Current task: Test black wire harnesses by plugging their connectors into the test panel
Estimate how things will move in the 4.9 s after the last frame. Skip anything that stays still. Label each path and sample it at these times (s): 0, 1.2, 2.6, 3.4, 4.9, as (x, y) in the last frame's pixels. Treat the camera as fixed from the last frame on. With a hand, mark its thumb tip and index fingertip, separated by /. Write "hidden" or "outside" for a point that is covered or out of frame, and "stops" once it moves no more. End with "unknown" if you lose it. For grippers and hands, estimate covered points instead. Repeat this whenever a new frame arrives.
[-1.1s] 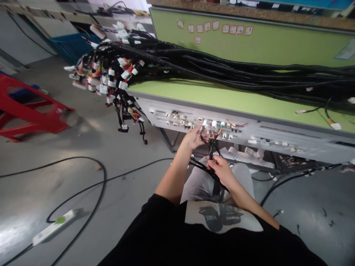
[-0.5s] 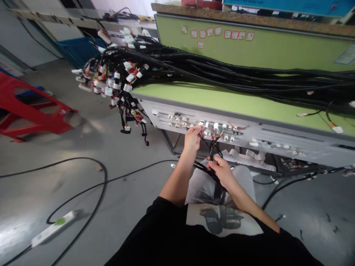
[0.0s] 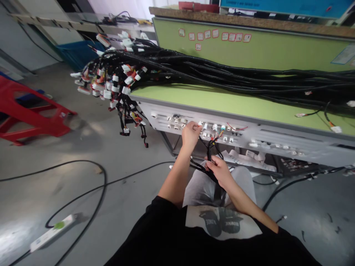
black wire harness with white connectors: (210, 171) (208, 169) (216, 175) (215, 172) (211, 172)
left hand: (201, 128)/(199, 128) (201, 126)/(200, 127) (201, 157)/(198, 153) (200, 156)/(197, 153) (184, 163)/(183, 160)
right hand: (206, 162)/(204, 159) (205, 161)/(203, 158) (283, 155)/(278, 152) (259, 153)/(261, 151) (252, 146)/(254, 150)

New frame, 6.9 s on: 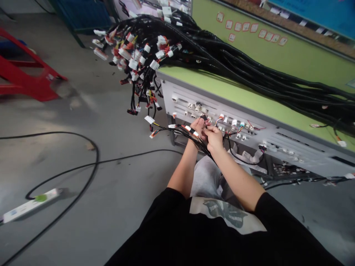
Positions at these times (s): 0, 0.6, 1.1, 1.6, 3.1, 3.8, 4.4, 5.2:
black wire harness with white connectors: (209, 151) (216, 163) (214, 162) (214, 162) stops
left hand: (203, 120)/(206, 118) (200, 124)/(202, 127) (200, 123)/(202, 127) (201, 123)/(203, 128) (187, 140)/(186, 138) (175, 122)/(184, 121) (213, 132)/(211, 136) (212, 129)/(210, 133)
right hand: (202, 128)/(206, 128) (227, 181)/(225, 182) (225, 178)/(225, 182) (225, 179)/(224, 182) (225, 177)/(224, 179) (225, 177)/(225, 179) (225, 175)/(225, 179) (225, 174)/(224, 177)

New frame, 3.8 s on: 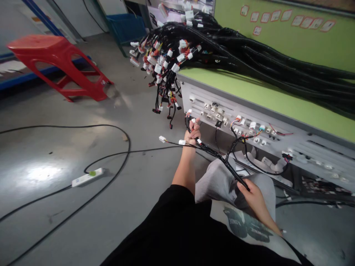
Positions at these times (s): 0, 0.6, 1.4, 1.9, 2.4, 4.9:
left hand: (191, 122)/(199, 121) (228, 134)/(225, 138) (227, 131)/(225, 135) (226, 129)/(221, 131) (225, 129)/(221, 127) (228, 119)/(225, 115)

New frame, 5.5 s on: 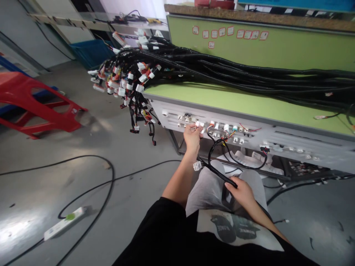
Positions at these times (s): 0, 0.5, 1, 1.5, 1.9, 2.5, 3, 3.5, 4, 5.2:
left hand: (202, 127)/(196, 125) (202, 126)/(197, 125) (202, 125)/(199, 123) (185, 124)/(185, 122) (193, 127)/(192, 125) (192, 125)/(192, 124) (195, 123)/(194, 123) (170, 160)/(170, 161) (151, 175)/(161, 168) (182, 134)/(178, 132)

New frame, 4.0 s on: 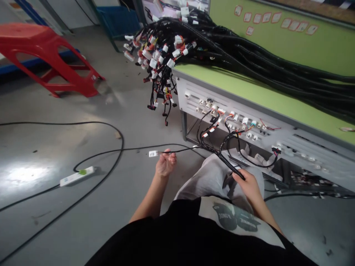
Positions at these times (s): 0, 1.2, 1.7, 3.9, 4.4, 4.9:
left hand: (166, 149)/(174, 146) (198, 119)/(194, 116) (195, 118)/(195, 120) (203, 115)/(202, 116) (202, 133)/(200, 134) (191, 132)/(192, 130)

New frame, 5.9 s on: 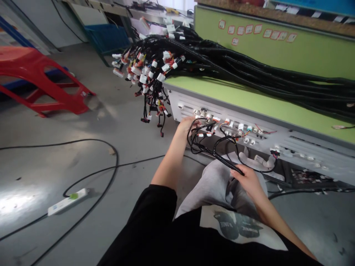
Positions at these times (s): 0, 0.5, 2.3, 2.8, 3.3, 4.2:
black wire harness with white connectors: (215, 155) (215, 154) (211, 156) (275, 220) (266, 224) outside
left hand: (199, 118)/(200, 118) (199, 120)/(200, 118) (205, 120)/(202, 126) unknown

